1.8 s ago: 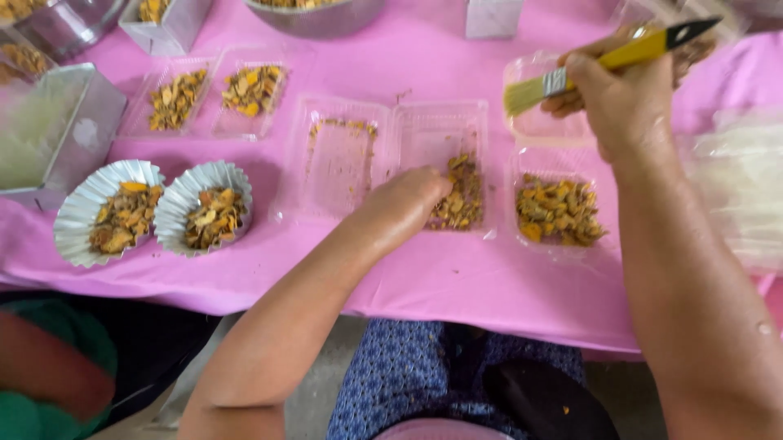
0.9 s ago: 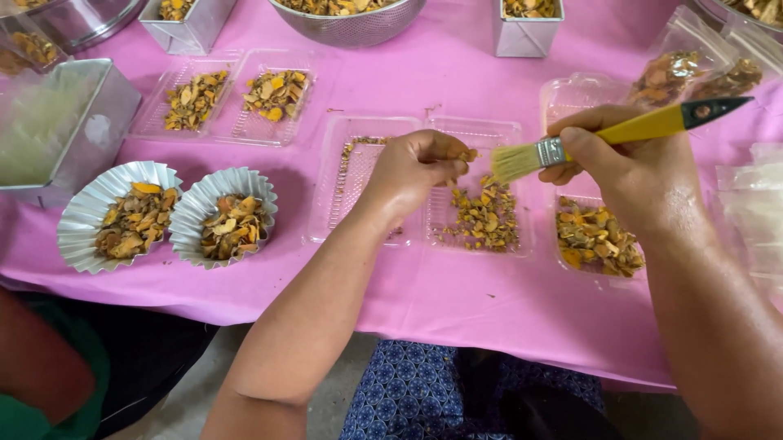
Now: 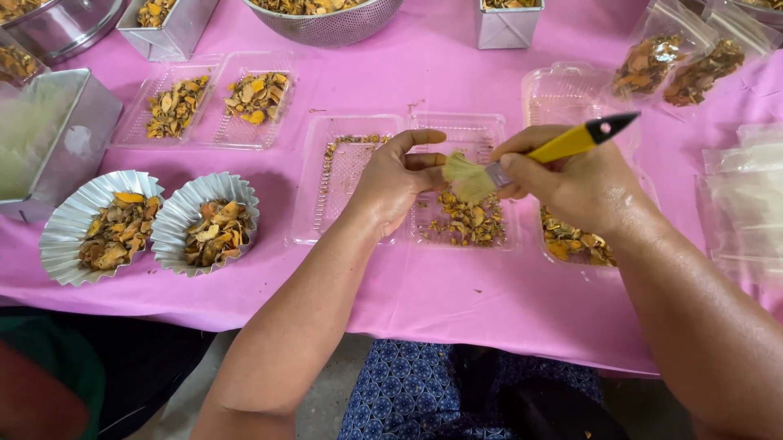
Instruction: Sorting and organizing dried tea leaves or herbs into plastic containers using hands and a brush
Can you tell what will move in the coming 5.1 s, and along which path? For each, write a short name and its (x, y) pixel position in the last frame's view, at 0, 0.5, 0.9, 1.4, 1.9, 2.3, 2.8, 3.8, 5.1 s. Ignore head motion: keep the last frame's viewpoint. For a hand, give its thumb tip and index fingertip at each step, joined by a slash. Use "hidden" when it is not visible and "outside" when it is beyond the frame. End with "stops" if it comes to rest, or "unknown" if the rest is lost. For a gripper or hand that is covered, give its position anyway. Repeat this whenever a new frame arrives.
yellow-handled paintbrush: (547, 152) (576, 130) (597, 121) (575, 128) (598, 107) (599, 117) (539, 154) (606, 83) (647, 64)
small dried herb slice: (453, 153) (456, 155) (455, 160) (454, 165) (460, 159) (447, 152) (437, 152) hidden hidden
left hand: (451, 177)/(443, 139) (452, 169)/(442, 131) (441, 169)/(448, 112) (440, 170)/(459, 116) (453, 170)/(465, 127) (449, 153)/(409, 98) (439, 158)/(420, 125) (590, 209)/(618, 190) (451, 191)/(461, 192)
right hand: (510, 157)/(498, 157) (528, 137)/(517, 136) (535, 122)/(525, 117) (531, 130)/(520, 132) (547, 108)/(543, 110) (541, 111)/(534, 105) (503, 155)/(496, 149) (614, 55)/(606, 81) (604, 60)/(601, 65)

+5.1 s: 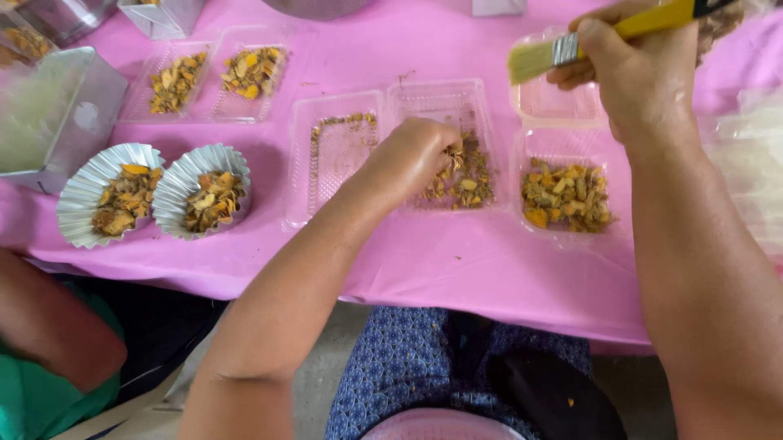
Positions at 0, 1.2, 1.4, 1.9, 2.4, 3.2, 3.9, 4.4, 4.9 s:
yellow-handled paintbrush: (621, 29) (551, 95) (547, 90) (546, 101) (554, 87) (564, 82) (565, 80) (541, 97) (637, 31)
ragged dried herb slice: (455, 153) (437, 125) (440, 132) (436, 125) (436, 129) (434, 131) (443, 128) (440, 128) hidden
left hand: (436, 165)/(445, 164) (439, 128)/(442, 115) (439, 132)/(443, 117) (438, 128)/(440, 114) (437, 130)/(437, 113) (440, 135)/(434, 125) (429, 140)/(436, 153) (435, 133)/(440, 134) (542, 193)/(545, 189)
right hand: (579, 26)/(577, 32) (505, 101)/(498, 100) (499, 100)/(489, 86) (500, 109)/(492, 105) (502, 95)/(492, 84) (511, 80)/(502, 79) (514, 81)/(508, 79) (508, 101)/(503, 97) (605, 21)/(596, 29)

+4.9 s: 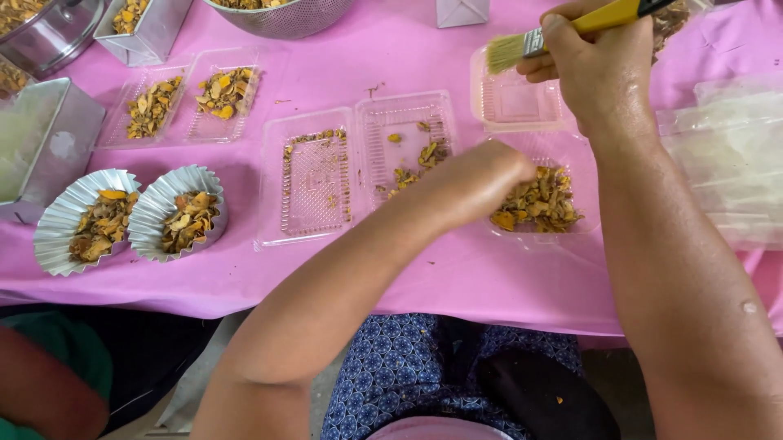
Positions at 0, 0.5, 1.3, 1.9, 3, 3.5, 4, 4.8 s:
yellow-handled paintbrush: (582, 24) (587, 23) (499, 89) (477, 109) (478, 111) (480, 110) (513, 74) (522, 74)
left hand: (508, 188)/(508, 184) (476, 152)/(493, 164) (421, 160)/(434, 133) (406, 187)/(431, 197) (422, 207)/(438, 212) (419, 208)/(432, 213) (413, 127)/(414, 117) (409, 122)/(409, 110)
right hand: (551, 17)/(544, 25) (551, 21)/(545, 25) (474, 98)/(467, 92) (461, 117)/(454, 114) (467, 118)/(455, 113) (464, 117)/(455, 113) (476, 82)/(470, 75) (468, 76)/(462, 65)

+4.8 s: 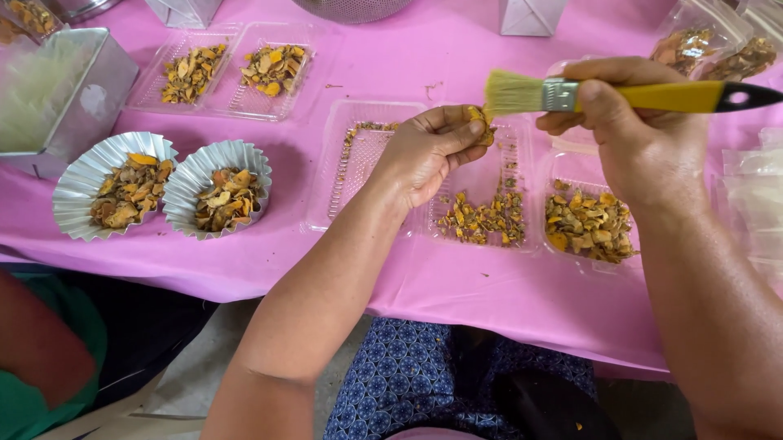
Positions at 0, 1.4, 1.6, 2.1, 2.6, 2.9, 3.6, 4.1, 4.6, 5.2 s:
yellow-handled paintbrush: (634, 97) (630, 96) (641, 91) (635, 93) (615, 98) (704, 41) (692, 50) (726, 48) (725, 49) (716, 48)
yellow dried herb slice: (480, 125) (478, 135) (475, 140) (479, 139) (482, 133) (502, 138) hidden hidden hidden hidden
left hand: (478, 128)/(478, 115) (481, 146)/(481, 134) (464, 147)/(475, 102) (468, 144)/(488, 70) (478, 142)/(457, 51) (498, 145)/(520, 106) (597, 207)/(598, 209) (515, 87)/(532, 92) (524, 123)/(532, 117) (524, 93)/(534, 95)
right hand: (572, 90)/(564, 78) (572, 104)/(563, 109) (588, 89)/(575, 87) (570, 93)/(562, 93) (569, 94)/(563, 94) (676, 32)/(673, 41) (660, 42)/(652, 45) (684, 32)/(678, 34) (680, 35)/(679, 38) (677, 36)/(674, 39)

